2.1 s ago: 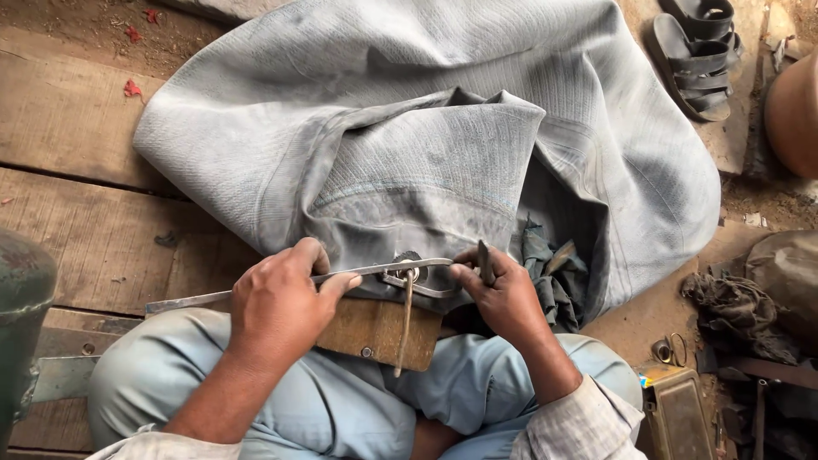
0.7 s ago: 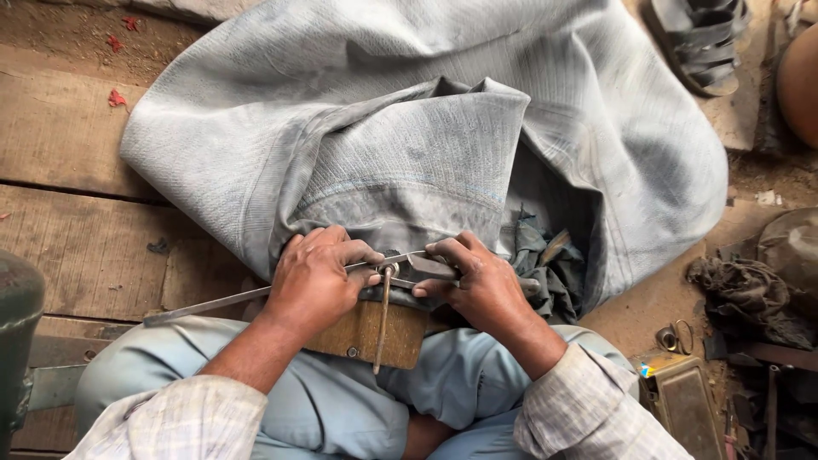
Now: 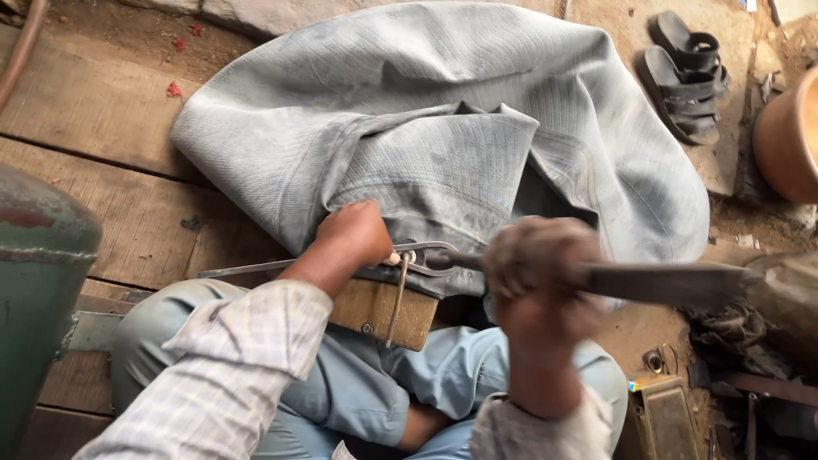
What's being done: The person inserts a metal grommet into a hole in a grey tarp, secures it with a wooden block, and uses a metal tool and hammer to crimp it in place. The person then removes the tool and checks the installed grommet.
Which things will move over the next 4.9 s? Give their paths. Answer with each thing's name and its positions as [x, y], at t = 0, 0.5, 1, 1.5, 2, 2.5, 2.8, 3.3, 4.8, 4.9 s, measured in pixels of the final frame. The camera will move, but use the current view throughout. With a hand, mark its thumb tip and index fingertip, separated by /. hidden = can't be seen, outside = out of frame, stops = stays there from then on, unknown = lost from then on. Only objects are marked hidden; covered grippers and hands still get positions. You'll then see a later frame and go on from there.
long metal tool with looped end: [330, 258] [337, 257] [337, 260] [337, 265] [329, 265] [336, 256] [333, 276] [192, 374] [578, 270] [578, 270]
flat dark metal chisel: [594, 277] [506, 264] [533, 264] [549, 220] [485, 209] [494, 209] [543, 203] [565, 214] hidden hidden
left hand: [397, 255]/[370, 221] [402, 258]/[372, 221] [403, 258]/[369, 225] [402, 260]/[365, 230] [402, 260]/[366, 228] [400, 256]/[376, 235] [395, 260]/[385, 244] [379, 369]/[376, 367] [408, 246]/[407, 237] [406, 247]/[403, 233]
right hand: [560, 241]/[532, 274] [497, 248]/[490, 280] [523, 233]/[517, 270] [524, 188]/[519, 229] [498, 186]/[493, 218] [472, 203]/[496, 225] [519, 210]/[532, 227] [543, 228]/[554, 235] [435, 258]/[429, 232] [425, 258]/[420, 235]

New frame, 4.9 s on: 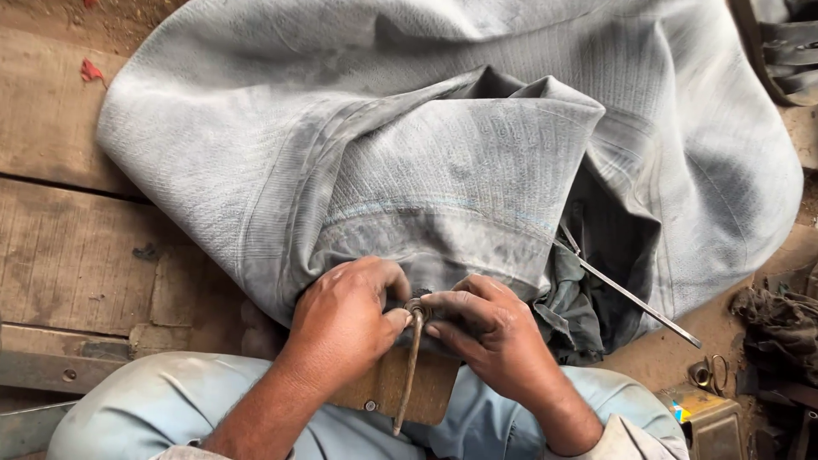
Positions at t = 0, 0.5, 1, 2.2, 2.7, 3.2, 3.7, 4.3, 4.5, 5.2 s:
round metal grommet washer: [417, 308] [421, 306] [422, 314] [422, 308] [408, 300] [399, 306] [394, 291] [397, 286] [399, 287] [406, 311]
left hand: [407, 320]/[403, 298] [408, 318]/[386, 299] [396, 321]/[380, 297] [402, 327]/[380, 295] [405, 331]/[380, 293] [406, 341]/[376, 298] [402, 333]/[365, 291] [402, 330]/[363, 308] [405, 330]/[364, 300] [405, 323]/[371, 288]
right hand: [433, 332]/[426, 300] [427, 321]/[450, 300] [430, 333]/[454, 309] [430, 335]/[457, 303] [428, 332]/[447, 293] [432, 345]/[450, 314] [421, 337]/[459, 336] [424, 336]/[457, 333] [426, 337]/[460, 335] [428, 331]/[457, 310]

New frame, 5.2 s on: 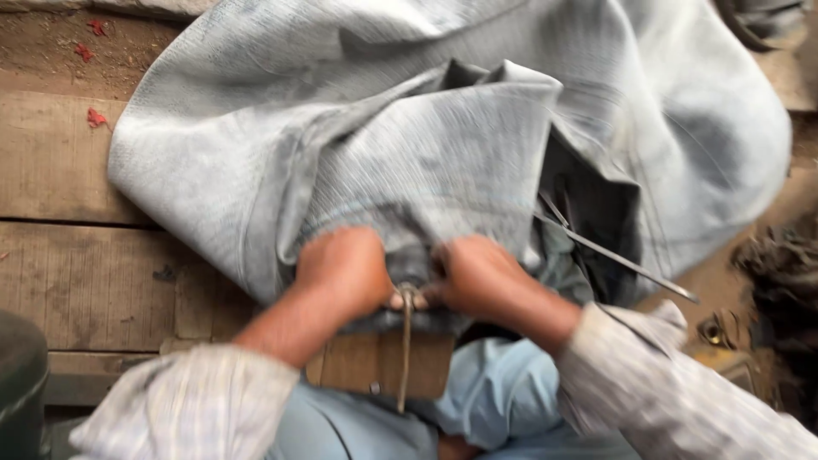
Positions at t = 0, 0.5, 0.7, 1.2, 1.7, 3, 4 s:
left hand: [398, 298]/[364, 269] [396, 290]/[366, 276] [391, 287]/[368, 275] [386, 280]/[378, 274] [391, 281]/[381, 269] [387, 276]/[381, 261] [406, 292]/[408, 275]
right hand: [422, 304]/[449, 282] [415, 293]/[445, 278] [414, 295]/[448, 280] [413, 292]/[446, 283] [410, 296]/[445, 284] [422, 296]/[443, 266] [429, 297]/[424, 269]

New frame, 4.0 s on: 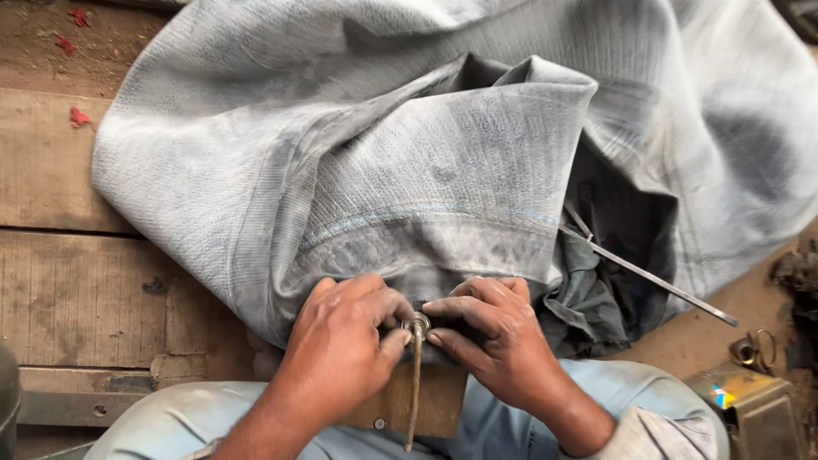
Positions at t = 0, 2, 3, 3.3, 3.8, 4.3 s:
round metal grommet washer: [417, 325] hidden [467, 334] [453, 329] [441, 318] hidden
left hand: [407, 337]/[409, 315] [396, 336]/[400, 296] [404, 360]/[399, 323] [427, 333]/[425, 306] [426, 319]/[432, 297] [385, 276]/[377, 244]
right hand: [433, 339]/[428, 307] [534, 414]/[518, 392] [483, 340]/[463, 307] [476, 326]/[457, 306] [468, 307]/[451, 297] [465, 343]/[460, 319]

